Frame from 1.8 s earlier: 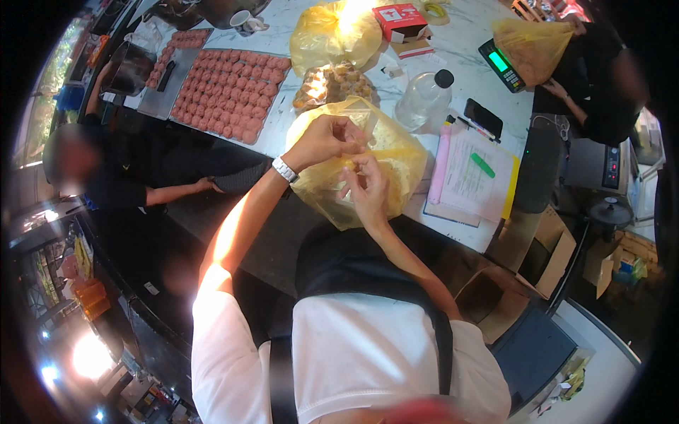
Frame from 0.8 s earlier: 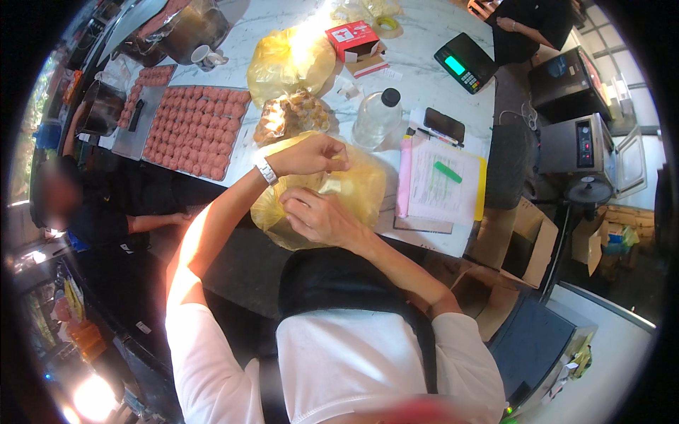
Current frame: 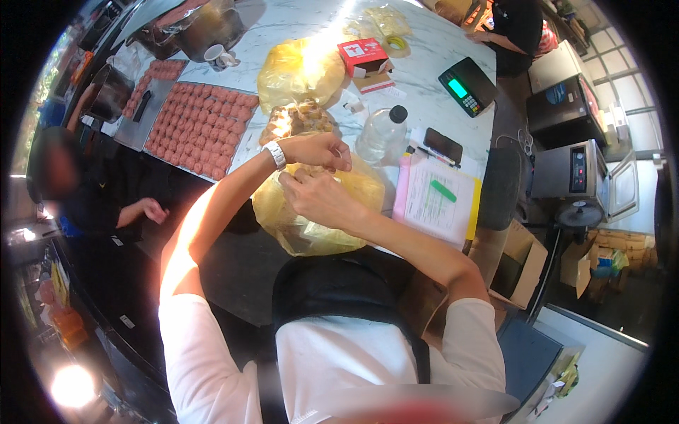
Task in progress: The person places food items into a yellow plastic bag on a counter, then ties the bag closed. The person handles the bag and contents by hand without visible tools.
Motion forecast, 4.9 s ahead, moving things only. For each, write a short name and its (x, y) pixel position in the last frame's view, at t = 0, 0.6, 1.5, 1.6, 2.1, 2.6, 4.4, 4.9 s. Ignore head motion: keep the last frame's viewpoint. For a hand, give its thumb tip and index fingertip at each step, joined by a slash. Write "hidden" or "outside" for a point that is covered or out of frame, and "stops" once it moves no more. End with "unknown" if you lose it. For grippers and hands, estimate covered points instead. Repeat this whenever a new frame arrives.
left hand: (349, 170)/(342, 171) (320, 178)/(318, 177) (305, 194)/(327, 170) (304, 191)/(327, 171) (309, 191)/(311, 182) (316, 193)/(311, 196) (319, 215)/(316, 208) (319, 207)/(318, 201)
right hand: (296, 200)/(298, 194) (338, 210)/(340, 203) (332, 174)/(331, 171) (330, 173)/(330, 172) (341, 198)/(338, 189) (318, 213)/(321, 200) (350, 214)/(354, 212) (353, 214)/(356, 207)

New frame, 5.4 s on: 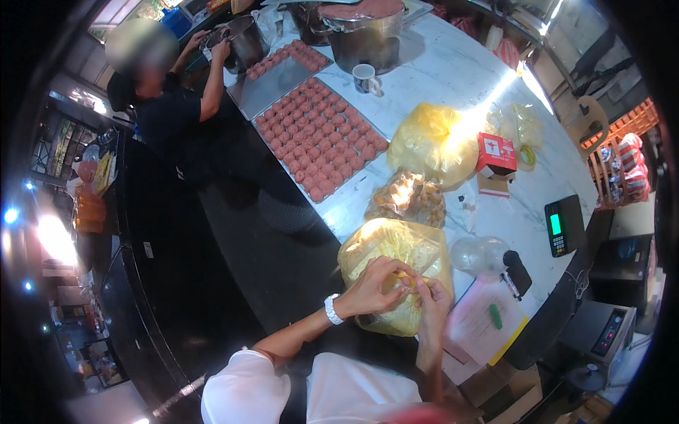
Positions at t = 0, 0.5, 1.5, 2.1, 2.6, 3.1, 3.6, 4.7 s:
large filled yellow plastic bag: (395, 273) (393, 274) (397, 269) (407, 280) (407, 280) (406, 279) (395, 275) (394, 275)
left hand: (403, 290)/(410, 273) (409, 275)/(413, 258) (413, 269)/(415, 262) (406, 256)/(408, 253) (407, 260)/(407, 256) (405, 264)/(415, 262) (418, 270)/(417, 265) (412, 276)/(419, 268)
right hand: (418, 282)/(417, 278) (417, 273)/(420, 267) (417, 268)/(422, 268) (407, 260)/(416, 263) (408, 264)/(414, 258) (408, 270)/(414, 260) (417, 270)/(445, 252) (416, 273)/(451, 254)

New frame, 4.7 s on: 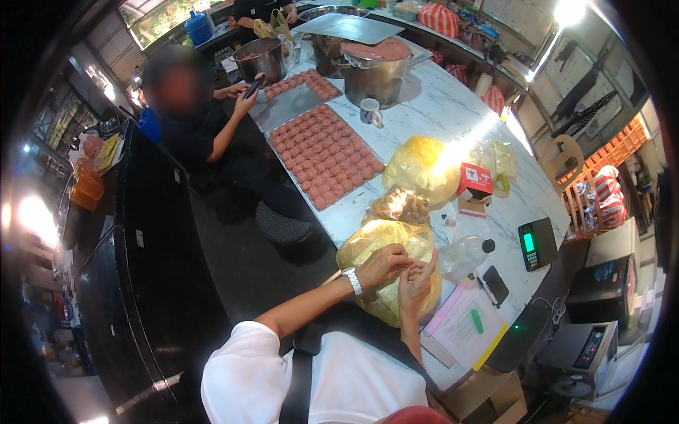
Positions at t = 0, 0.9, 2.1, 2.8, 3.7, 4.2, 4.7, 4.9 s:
large filled yellow plastic bag: (389, 268) (395, 267) (388, 270) (390, 272) (400, 279) (400, 273) (395, 272) (391, 270)
left hand: (405, 269)/(411, 262) (398, 272)/(405, 265) (408, 270)/(412, 256) (407, 267)/(414, 263) (391, 252)/(397, 251) (394, 260)/(403, 255) (407, 266)/(416, 262) (409, 265)/(417, 262)
right hand: (407, 268)/(438, 250) (402, 272)/(432, 254) (404, 270)/(430, 252) (406, 272)/(428, 251) (397, 262)/(416, 247) (401, 267)/(409, 259) (408, 272)/(412, 270) (410, 272)/(413, 269)

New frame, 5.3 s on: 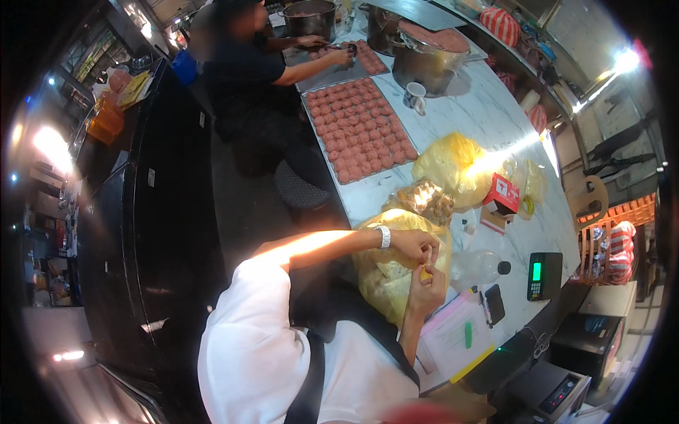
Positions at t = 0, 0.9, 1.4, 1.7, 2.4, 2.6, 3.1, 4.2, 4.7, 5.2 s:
left hand: (424, 261)/(430, 261) (427, 266)/(429, 260) (420, 260)/(426, 259) (419, 257)/(425, 255) (414, 265)/(415, 260) (417, 269)/(416, 259) (417, 270)/(416, 259) (416, 268)/(416, 260) (417, 268)/(415, 258) (418, 267)/(419, 264)

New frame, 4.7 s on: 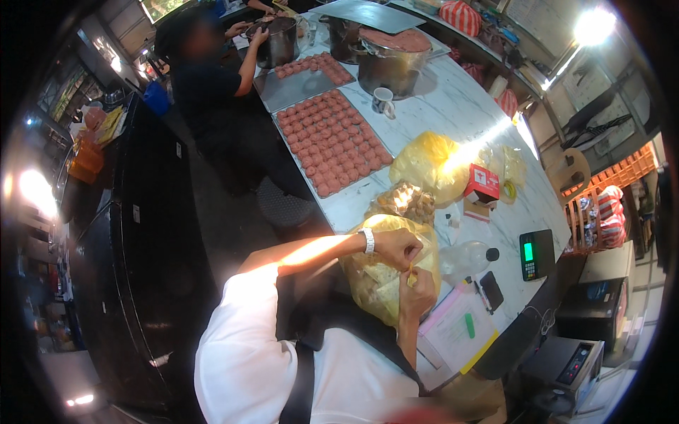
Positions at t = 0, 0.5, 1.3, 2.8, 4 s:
left hand: (407, 269)/(404, 259) (408, 268)/(408, 264) (412, 267)/(411, 260) (312, 251)/(314, 252) (312, 300)/(306, 302)
right hand: (409, 273)/(414, 270) (409, 269)/(416, 267) (410, 271)/(417, 268) (377, 277)/(381, 276) (319, 290)/(320, 287)

